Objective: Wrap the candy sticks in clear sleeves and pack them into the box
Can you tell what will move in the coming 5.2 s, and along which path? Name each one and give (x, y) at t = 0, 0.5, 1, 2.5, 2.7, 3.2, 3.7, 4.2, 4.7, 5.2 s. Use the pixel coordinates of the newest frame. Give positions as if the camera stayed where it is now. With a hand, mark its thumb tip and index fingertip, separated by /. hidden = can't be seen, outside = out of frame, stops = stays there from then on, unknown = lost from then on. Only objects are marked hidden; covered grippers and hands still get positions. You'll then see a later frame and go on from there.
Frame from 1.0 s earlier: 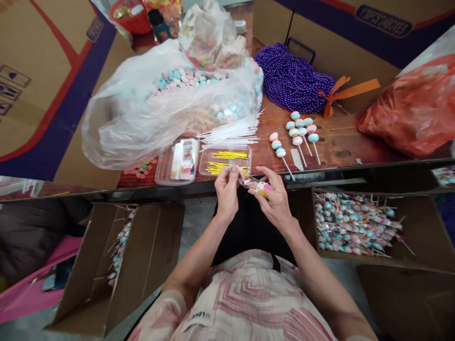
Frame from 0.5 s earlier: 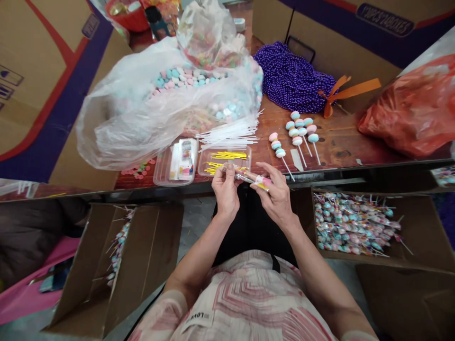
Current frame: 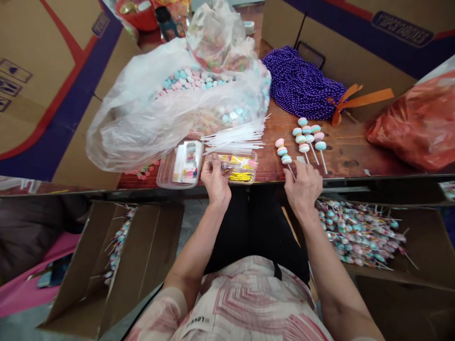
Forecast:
clear printed candy sleeve: (233, 164) (229, 162) (225, 169) (232, 170) (233, 171) (235, 172) (239, 179) (231, 177) (218, 177) (181, 178)
pastel marshmallow candy stick: (284, 154) (278, 164) (262, 184) (249, 186) (247, 188) (245, 185) (241, 183) (231, 178) (214, 177) (173, 181)
left hand: (216, 150)/(217, 160) (205, 149)/(208, 160) (205, 155)/(209, 164) (239, 170)/(237, 169) (234, 169)/(238, 169) (243, 173)/(248, 174) (241, 172)/(244, 175) (236, 171)/(241, 175) (231, 184)/(237, 184) (193, 192)/(196, 189)
right hand: (286, 169)/(289, 163) (289, 183)/(286, 183) (278, 197)/(275, 199) (264, 200)/(260, 204) (264, 202)/(259, 205) (259, 199)/(255, 205) (259, 197)/(257, 204) (254, 203)/(253, 210) (237, 205)/(238, 215) (216, 191)/(217, 201)

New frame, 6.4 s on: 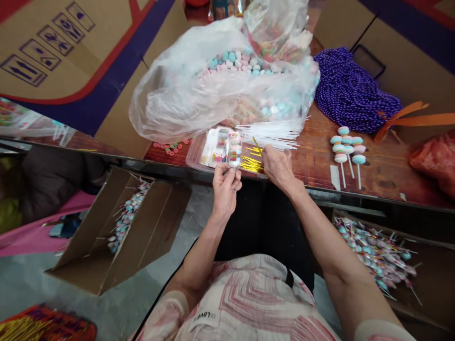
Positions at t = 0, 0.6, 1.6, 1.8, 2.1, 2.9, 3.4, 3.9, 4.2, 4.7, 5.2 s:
clear printed candy sleeve: (234, 150) (232, 150) (277, 167) (281, 168) (292, 177) (316, 183) (336, 245) (357, 226) hidden hidden hidden
pastel marshmallow candy stick: (234, 152) (232, 152) (276, 168) (280, 169) (290, 179) (315, 184) (337, 244) (356, 228) hidden hidden hidden
yellow twist tie: (257, 146) (254, 150) (262, 184) (268, 183) (281, 199) (306, 199) (347, 226) hidden hidden hidden hidden
clear printed candy sleeve: hidden hidden hidden hidden hidden hidden hidden hidden hidden (220, 149) (275, 179)
right hand: (266, 156)/(261, 157) (260, 157)/(255, 157) (265, 186)/(273, 190) (269, 187)/(274, 192) (286, 200)/(287, 203) (309, 207)/(297, 202) (346, 231)/(339, 236) (337, 248)/(335, 248) (348, 239)/(348, 243) (297, 204)/(295, 201) (283, 182)/(282, 188)

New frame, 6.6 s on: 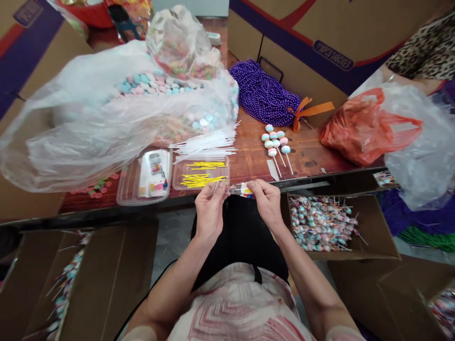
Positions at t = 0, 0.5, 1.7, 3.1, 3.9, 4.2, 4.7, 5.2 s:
clear printed candy sleeve: (237, 189) (214, 172) (205, 179) (207, 171) (214, 175) (215, 175) (214, 174) (211, 174)
pastel marshmallow candy stick: (269, 147) (269, 146) (238, 190) (227, 192) stops
left hand: (226, 181)/(221, 184) (207, 163)/(206, 169) (198, 170)/(197, 174) (214, 178)/(210, 179) (218, 177)/(222, 180) (226, 181)/(225, 180) (215, 173)/(219, 175) (217, 177)/(220, 178)
right hand: (251, 180)/(257, 198) (275, 159)/(273, 160) (259, 200)/(257, 203) (243, 206)/(239, 209) (236, 207)/(234, 212) stops

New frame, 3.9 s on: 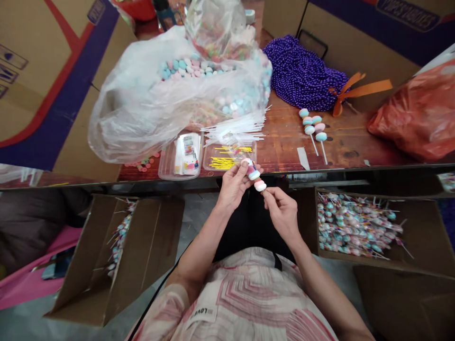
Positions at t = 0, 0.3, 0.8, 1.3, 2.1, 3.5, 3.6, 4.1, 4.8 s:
clear printed candy sleeve: (244, 158) (245, 159) (244, 157) (242, 157) (244, 161) (248, 169) stops
left hand: (248, 160)/(251, 164) (256, 164)/(253, 165) (246, 155)/(249, 159) (248, 160)/(250, 162) (251, 164)/(251, 166) (257, 170)/(259, 173) (254, 168)/(256, 171) stops
right hand: (263, 192)/(260, 197) (265, 193)/(259, 195) (265, 195)/(261, 198) (263, 191)/(261, 198) (255, 195)/(258, 180) (256, 186)/(258, 195) (256, 186)/(257, 192) (258, 188)/(257, 193) (257, 190)/(256, 189)

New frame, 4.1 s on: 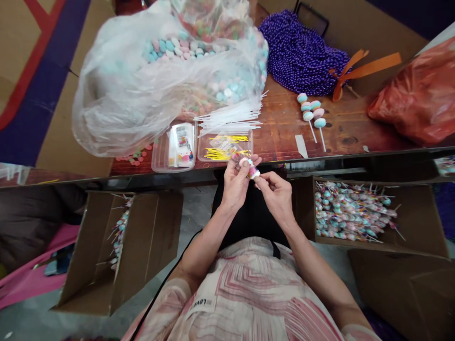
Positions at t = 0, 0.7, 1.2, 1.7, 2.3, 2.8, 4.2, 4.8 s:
left hand: (251, 158)/(247, 157) (253, 157)/(250, 159) (252, 157)/(255, 161) (245, 158)/(251, 159) (234, 150)/(241, 152) (235, 152)/(248, 155) (241, 155)/(248, 160) (242, 155)/(248, 159)
right hand: (255, 178)/(255, 182) (255, 179)/(254, 178) (262, 186)/(256, 189) (262, 185)/(257, 188) (260, 188)/(255, 193) (258, 187)/(256, 193) (263, 184)/(257, 186) (264, 187)/(249, 173)

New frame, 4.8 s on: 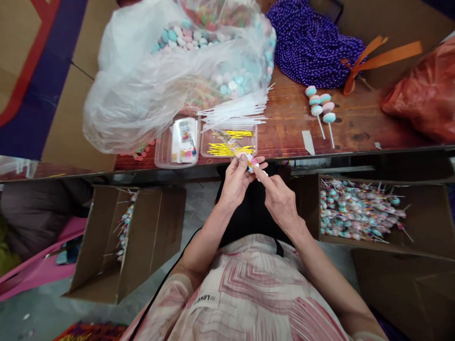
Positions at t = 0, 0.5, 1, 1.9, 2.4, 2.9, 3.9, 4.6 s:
clear printed candy sleeve: (242, 156) (242, 154) (242, 152) (248, 146) (244, 149) (245, 150) (243, 151) (240, 154)
pastel marshmallow candy stick: (252, 165) (252, 166) (251, 165) (254, 156) (250, 160) (250, 159) (247, 158) (244, 160)
left hand: (246, 152)/(253, 156) (248, 152)/(254, 157) (259, 159)/(262, 165) (254, 158)/(266, 163) (251, 149)/(253, 153) (244, 151)/(252, 156) (251, 154)/(253, 160) (241, 148)/(247, 153)
right hand: (269, 185)/(253, 170) (265, 183)/(261, 168) (263, 183)/(258, 180) (264, 172)/(262, 176) (260, 176)/(261, 180) (258, 173)/(260, 180) (253, 171)/(256, 184) (256, 180)/(251, 170)

